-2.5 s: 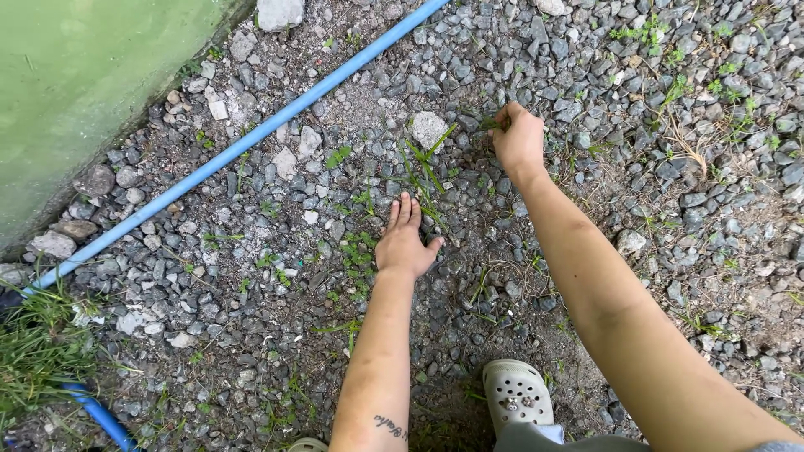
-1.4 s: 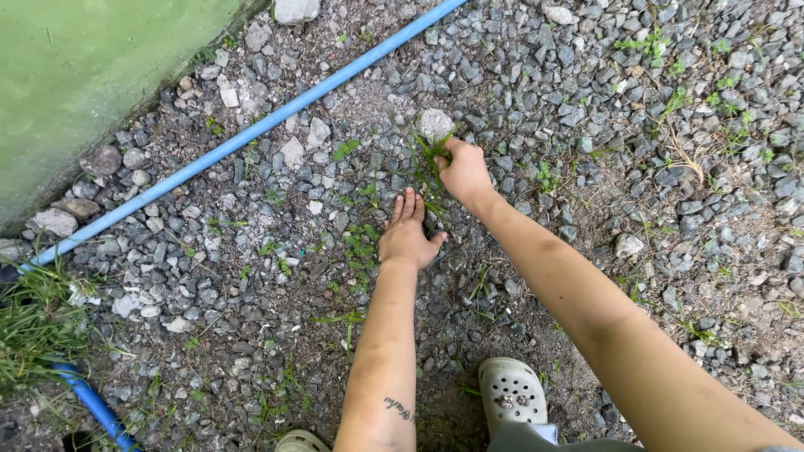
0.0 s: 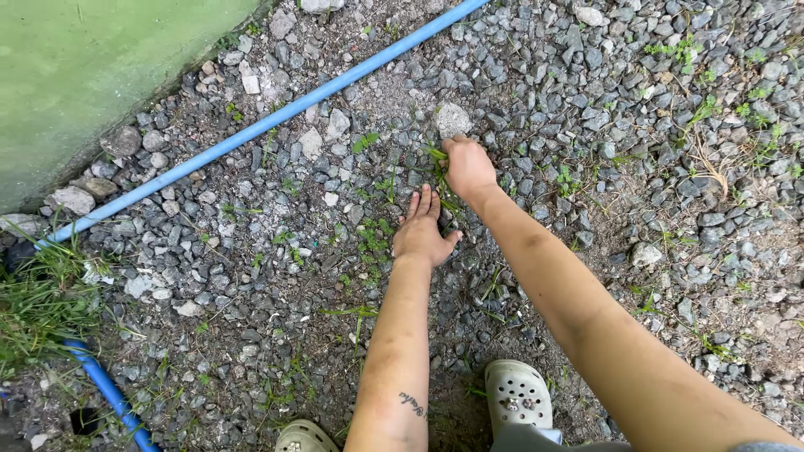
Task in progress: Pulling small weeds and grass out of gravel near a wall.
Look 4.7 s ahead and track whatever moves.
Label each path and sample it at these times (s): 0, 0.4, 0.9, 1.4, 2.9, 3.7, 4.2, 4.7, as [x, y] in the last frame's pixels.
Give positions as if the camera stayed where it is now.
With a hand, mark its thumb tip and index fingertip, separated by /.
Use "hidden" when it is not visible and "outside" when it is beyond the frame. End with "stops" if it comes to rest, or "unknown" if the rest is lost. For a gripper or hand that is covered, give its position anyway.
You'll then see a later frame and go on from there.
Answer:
bunch of long-bladed green weeds: [438, 157] [444, 162] [452, 157] [452, 146] [456, 161] [463, 164] [474, 167] [493, 164]
right hand: [448, 162]/[447, 153] [453, 167]/[447, 154] [450, 157]/[449, 150] [447, 147]/[457, 149] [445, 156]/[455, 156] [448, 159]/[452, 170] [454, 161]/[462, 174] [467, 157]/[470, 179]

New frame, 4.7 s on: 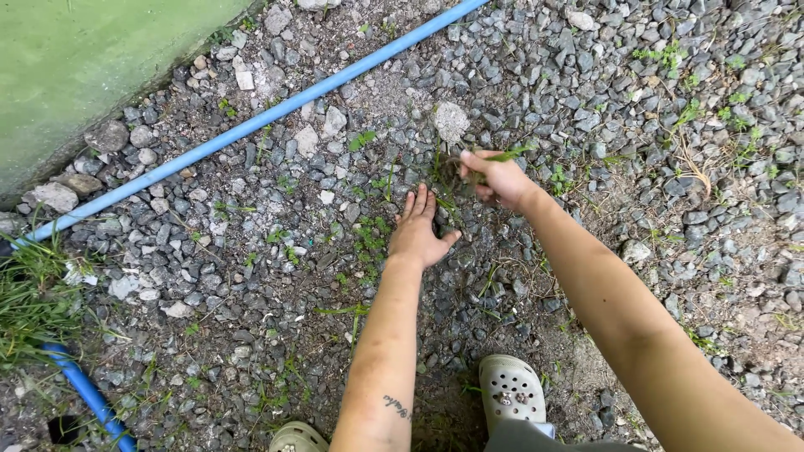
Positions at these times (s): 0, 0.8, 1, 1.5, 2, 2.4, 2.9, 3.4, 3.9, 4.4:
bunch of long-bladed green weeds: [490, 161] [474, 152] [447, 154] [390, 173] [387, 206] [384, 208] stops
left hand: [460, 236]/[428, 191] [420, 148]/[439, 148] [413, 145]/[452, 152] [371, 167]/[385, 170] [367, 185]/[382, 197] [364, 192]/[374, 212] [362, 197]/[374, 210] [355, 201]/[368, 215] [360, 198]/[372, 208] [360, 195]/[373, 207]
right hand: [464, 154]/[467, 176] [455, 157]/[466, 172] [428, 160]/[428, 172] [455, 155]/[433, 138] [420, 175]/[443, 167] [440, 170]/[446, 168] [437, 172]/[442, 164] [443, 166]/[441, 167] [449, 181]/[447, 189] [449, 179]/[443, 176]

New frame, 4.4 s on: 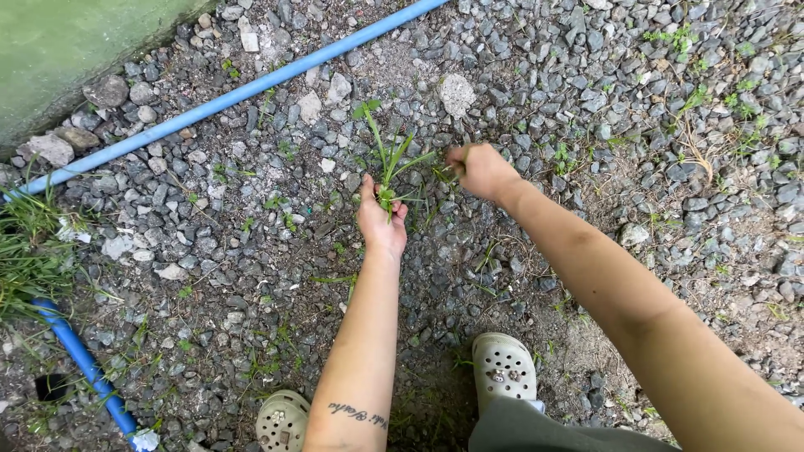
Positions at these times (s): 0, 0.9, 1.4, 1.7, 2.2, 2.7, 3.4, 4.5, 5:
right hand: [458, 166]/[451, 162] [437, 173]/[444, 168] [440, 172]/[447, 172] [439, 173]/[445, 173] [440, 171]/[441, 164] [439, 172]/[428, 158] [451, 173]/[430, 161] [445, 157]/[439, 157] [441, 139]/[441, 141]

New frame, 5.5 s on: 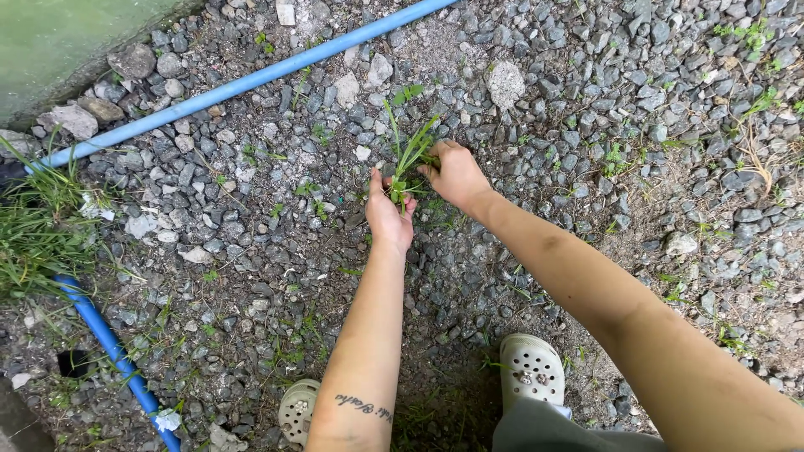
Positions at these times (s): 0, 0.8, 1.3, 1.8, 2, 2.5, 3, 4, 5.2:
bunch of long-bladed green weeds: [398, 183] [394, 182] [396, 182] [405, 169] [409, 164] [445, 178] [457, 189] [485, 195] [480, 194]
small leafy green weed: [614, 158] [614, 158] [614, 158] [614, 158] [614, 158] [614, 158] [614, 158] [614, 158] [612, 186]
left hand: [372, 171]/[390, 182] [369, 172]/[386, 182] [370, 173]/[388, 183] [377, 167]/[395, 172] [395, 162]/[404, 164] [420, 158]/[450, 157] [447, 165]/[463, 164] [489, 184]/[500, 185] [482, 183]/[496, 186]
right hand: [422, 169]/[434, 158] [437, 160]/[439, 154] [442, 168]/[424, 160] [441, 172]/[430, 159] [427, 148]/[425, 145] [454, 155]/[452, 152] [465, 197]/[459, 172] [574, 196]/[579, 182] [579, 196]/[579, 174]

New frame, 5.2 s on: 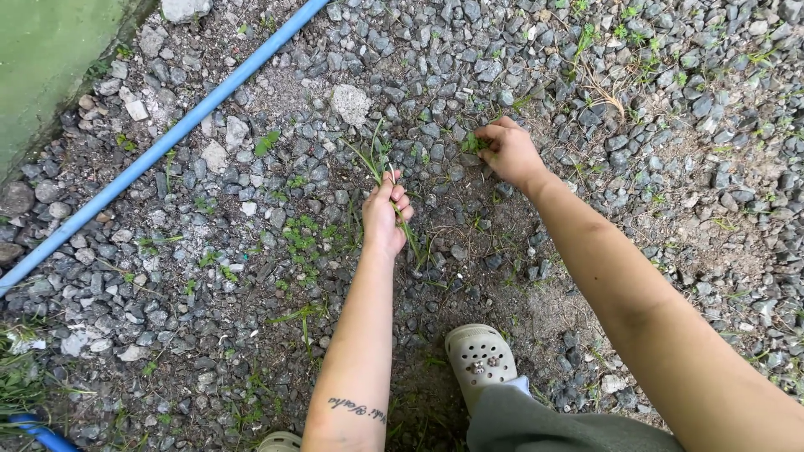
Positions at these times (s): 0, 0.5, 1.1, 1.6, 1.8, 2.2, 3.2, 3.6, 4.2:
bunch of long-bladed green weeds: [388, 186] [387, 188] [384, 189] [382, 191] [379, 191] [378, 190] [371, 191] stops
small leafy green weed: [474, 143] [479, 144] [476, 133] [462, 136] [461, 133] [466, 115] [451, 119] [430, 140] [421, 148]
left hand: [386, 175]/[400, 173] [387, 175]/[400, 174] [384, 175]/[397, 175] [381, 176]/[394, 175] [379, 176]/[392, 176] [377, 176]/[389, 175] [370, 179]/[383, 177] stops
right hand: [483, 155]/[475, 135] [493, 147]/[482, 139] [491, 127]/[492, 127] [469, 143]/[466, 133] [467, 140]/[469, 139] [477, 128]/[473, 120] [461, 133]/[464, 131] [443, 164]/[435, 132] [433, 161]/[422, 144]

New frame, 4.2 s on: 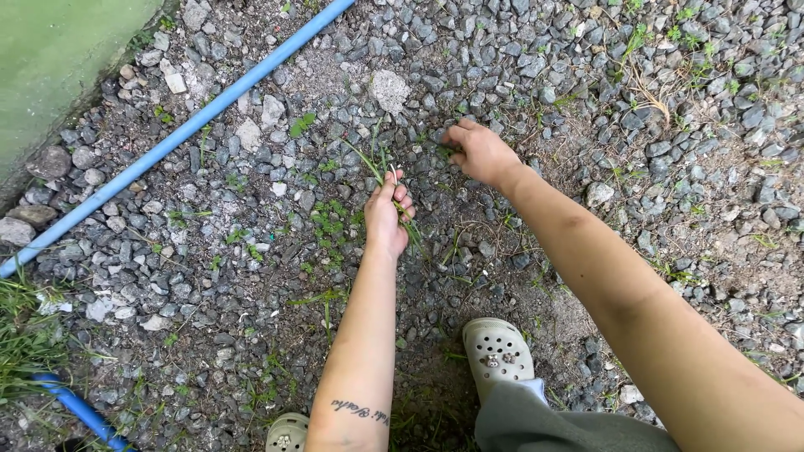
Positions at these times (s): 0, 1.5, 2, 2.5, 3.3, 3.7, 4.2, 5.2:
bunch of long-bladed green weeds: [389, 188] [393, 176] [403, 173] [407, 175] [405, 176] [397, 176] [397, 175] [389, 174]
left hand: [389, 175]/[402, 174] [392, 170]/[410, 185] [408, 169]/[418, 188] [411, 174]/[422, 193] [409, 174]/[420, 192] [402, 174]/[413, 193] [400, 173]/[413, 191] [389, 172]/[403, 188]
right hand: [455, 161]/[444, 143] [414, 203]/[405, 195] [544, 119]/[548, 104] [539, 120]/[556, 105] [546, 111]/[545, 113] [556, 105]/[556, 117] [525, 123]/[535, 120] [532, 122]/[537, 126]

